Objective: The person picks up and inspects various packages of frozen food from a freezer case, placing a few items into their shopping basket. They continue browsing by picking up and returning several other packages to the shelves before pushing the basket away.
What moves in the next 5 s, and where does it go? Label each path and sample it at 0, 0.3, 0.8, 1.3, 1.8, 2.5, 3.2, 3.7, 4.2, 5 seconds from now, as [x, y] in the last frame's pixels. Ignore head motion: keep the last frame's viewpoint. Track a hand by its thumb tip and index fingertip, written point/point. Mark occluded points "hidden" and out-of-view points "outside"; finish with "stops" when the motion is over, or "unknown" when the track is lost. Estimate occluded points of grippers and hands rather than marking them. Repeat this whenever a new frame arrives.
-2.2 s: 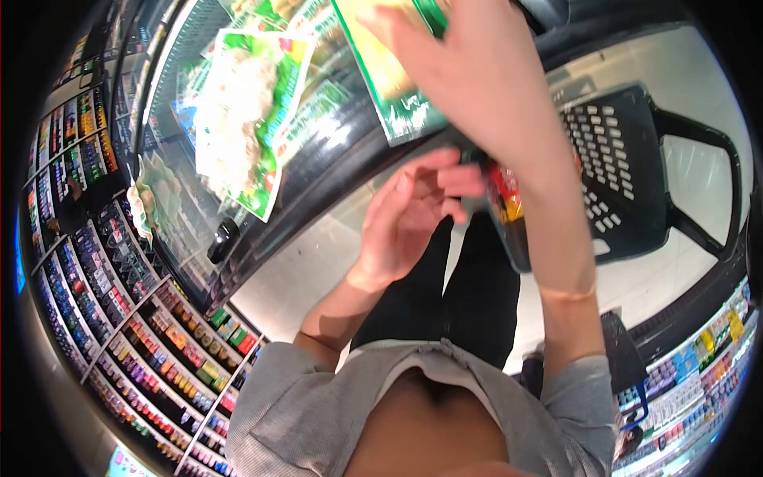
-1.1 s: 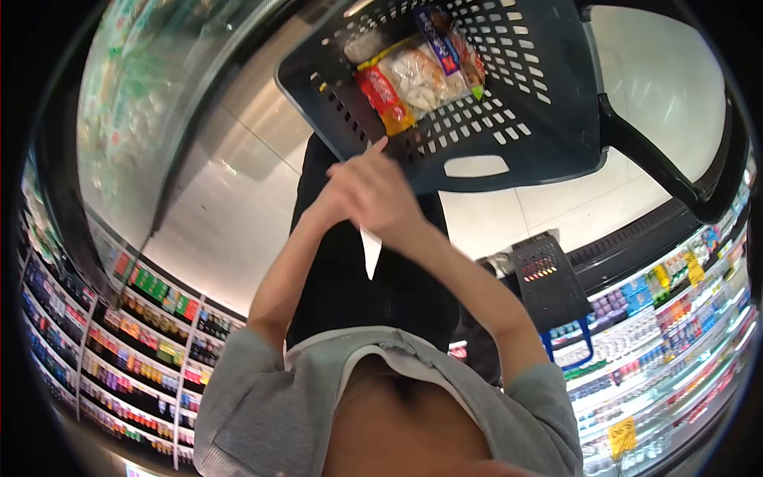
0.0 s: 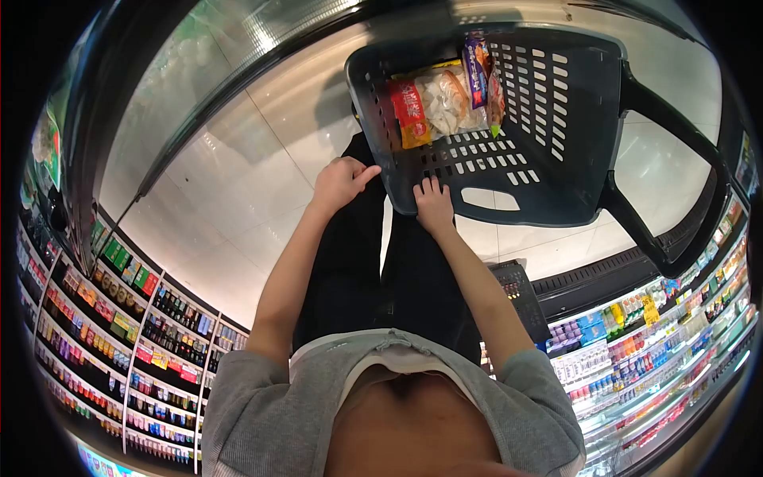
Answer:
dark wheeled shopping basket: [489, 119] [487, 122] [484, 125] [485, 123] [494, 112] [498, 133] [492, 125] [491, 120] [499, 119] [496, 97]
red and clear dumpling bag: [432, 107] [432, 107] [432, 107] [432, 107] [432, 107] [435, 109] [449, 96] [441, 100] [456, 86] [451, 83]
left hand: [374, 174]/[360, 174] [394, 173]/[371, 161] [391, 165]/[366, 155] [397, 176]/[381, 174] [427, 165]/[429, 172] [431, 128]/[420, 126] [464, 127]/[455, 116] [435, 118]/[430, 120] [477, 114]/[450, 108] [464, 140]/[448, 119]
right hand: [423, 201]/[419, 188] [421, 205]/[419, 189] [421, 198]/[420, 190] [427, 206]/[419, 192] [496, 227]/[492, 197] [563, 220]/[554, 196] [557, 217]/[551, 194] [559, 216]/[549, 191] [562, 220]/[547, 190] [556, 213]/[547, 194]

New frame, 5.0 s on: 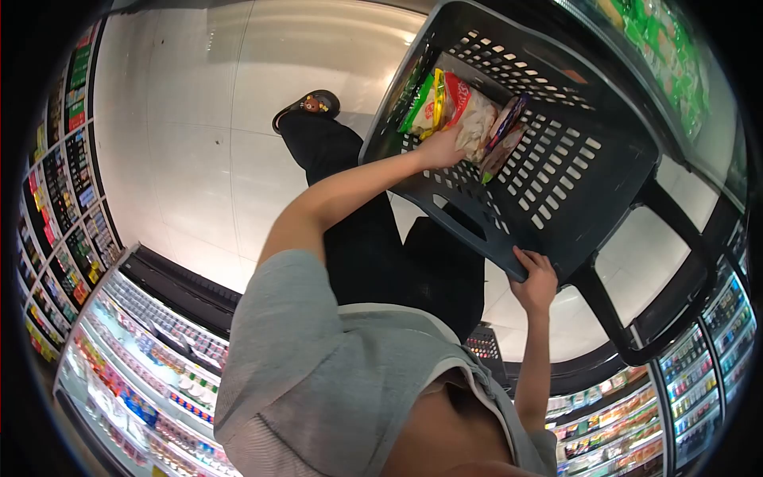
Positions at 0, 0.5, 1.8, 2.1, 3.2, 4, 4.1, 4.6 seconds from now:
dark wheeled shopping basket: [513, 143] [533, 135] [547, 168] stops
left hand: [464, 152]/[462, 126] [184, 255]/[163, 232] [161, 59]/[165, 70] unknown
right hand: [514, 272]/[517, 249] [496, 261]/[518, 250] unknown

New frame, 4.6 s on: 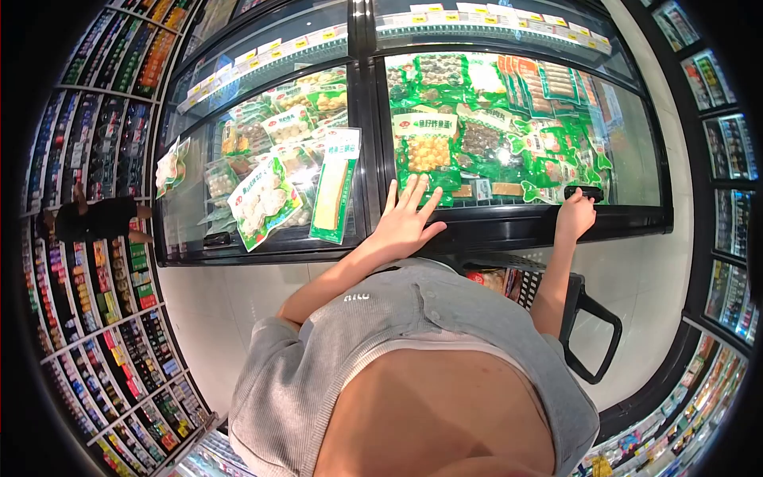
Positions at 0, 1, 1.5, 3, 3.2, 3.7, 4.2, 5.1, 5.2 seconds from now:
green cod sandwich pack: [335, 186] [337, 169] [344, 174] [325, 192] [334, 182] [358, 167] [352, 183] [352, 192] [352, 193]
sliding glass freezer lid: [513, 131] [498, 77] stops
left hand: [442, 226]/[438, 189] [333, 208]/[325, 193] [335, 220]/[317, 204] [286, 228]/[293, 232] [298, 220]/[306, 219] [332, 209]/[334, 199] [329, 227]/[325, 224] [341, 250]/[339, 244] [340, 249]/[339, 242]
right hand: [577, 187]/[575, 197] [407, 196]/[404, 187] [343, 240]/[351, 220] [326, 246]/[318, 224] [337, 233]/[326, 211] [374, 222]/[363, 193] [373, 224]/[370, 182] [359, 249]/[357, 210] [361, 248]/[358, 210]

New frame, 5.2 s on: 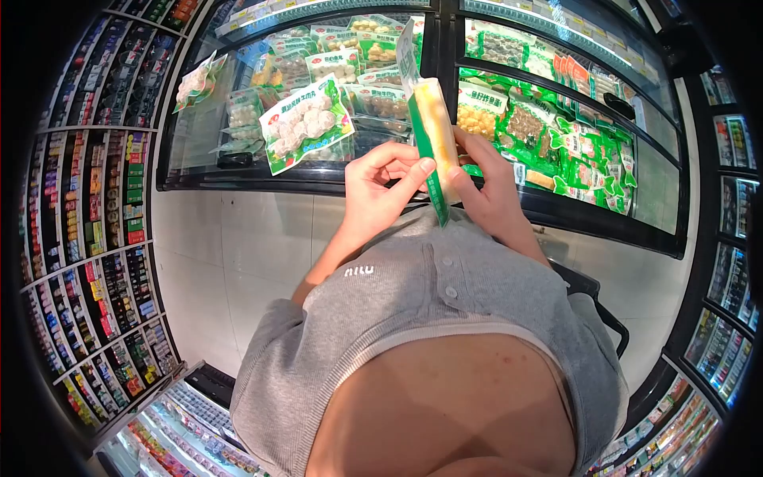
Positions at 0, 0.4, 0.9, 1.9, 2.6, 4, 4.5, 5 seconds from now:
green cod sandwich pack: [430, 123] [427, 128] [424, 125] [439, 149] [462, 160] [484, 157] [516, 128] [528, 116]
left hand: [427, 166]/[428, 158] [422, 161]/[424, 152] [420, 156]/[420, 148] [432, 182]/[427, 167] [450, 180]/[448, 179] [482, 185]/[488, 184] [514, 157]/[515, 159] [532, 141]/[521, 148]
right hand: [451, 171]/[453, 132] [457, 167]/[456, 131] [441, 195]/[455, 125] [461, 189]/[465, 152] [482, 204]/[487, 165] [511, 197]/[503, 162] [519, 194]/[525, 142] [532, 168]/[539, 129]

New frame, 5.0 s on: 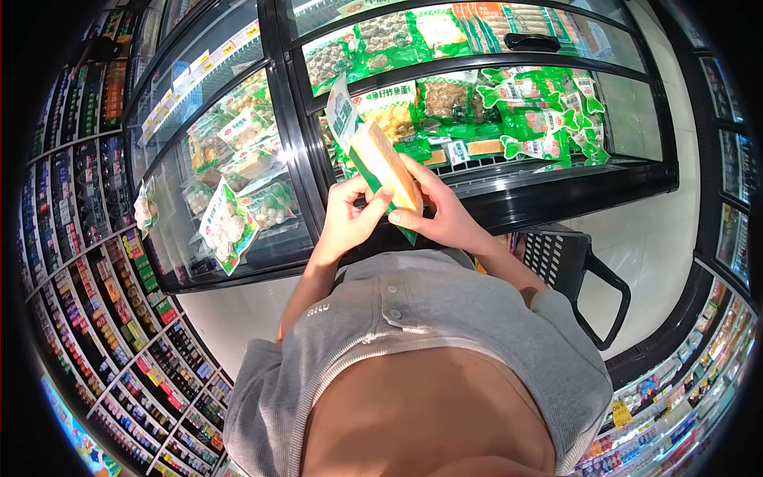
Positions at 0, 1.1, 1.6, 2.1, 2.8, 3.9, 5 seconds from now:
green cod sandwich pack: [374, 160] [393, 159] [453, 150] [447, 150] [470, 151] stops
left hand: [387, 188]/[379, 202] [401, 176]/[405, 171] [443, 155]/[442, 161] [447, 165]/[432, 159] [375, 226]/[382, 204] [207, 265]/[213, 265] [217, 246]/[214, 254]
right hand: [397, 220]/[402, 158] [433, 178]/[417, 140] [487, 153]/[473, 134] [480, 151]/[457, 135] [392, 230]/[385, 225] [283, 290]/[292, 286] [353, 267]/[370, 267]

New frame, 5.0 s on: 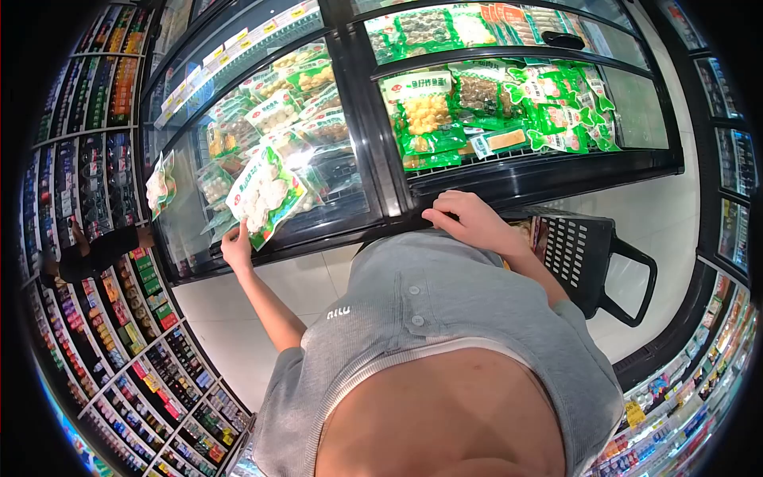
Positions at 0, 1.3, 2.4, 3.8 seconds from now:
sliding glass freezer lid: [495, 30] [538, 61] [500, 72] [500, 72]
left hand: [244, 221]/[238, 231] [561, 144]/[545, 95] [410, 241]/[415, 227] [174, 263]/[183, 269]
right hand: [429, 218]/[443, 221] [586, 89]/[583, 82] [468, 172]/[471, 154] [197, 198]/[186, 180]

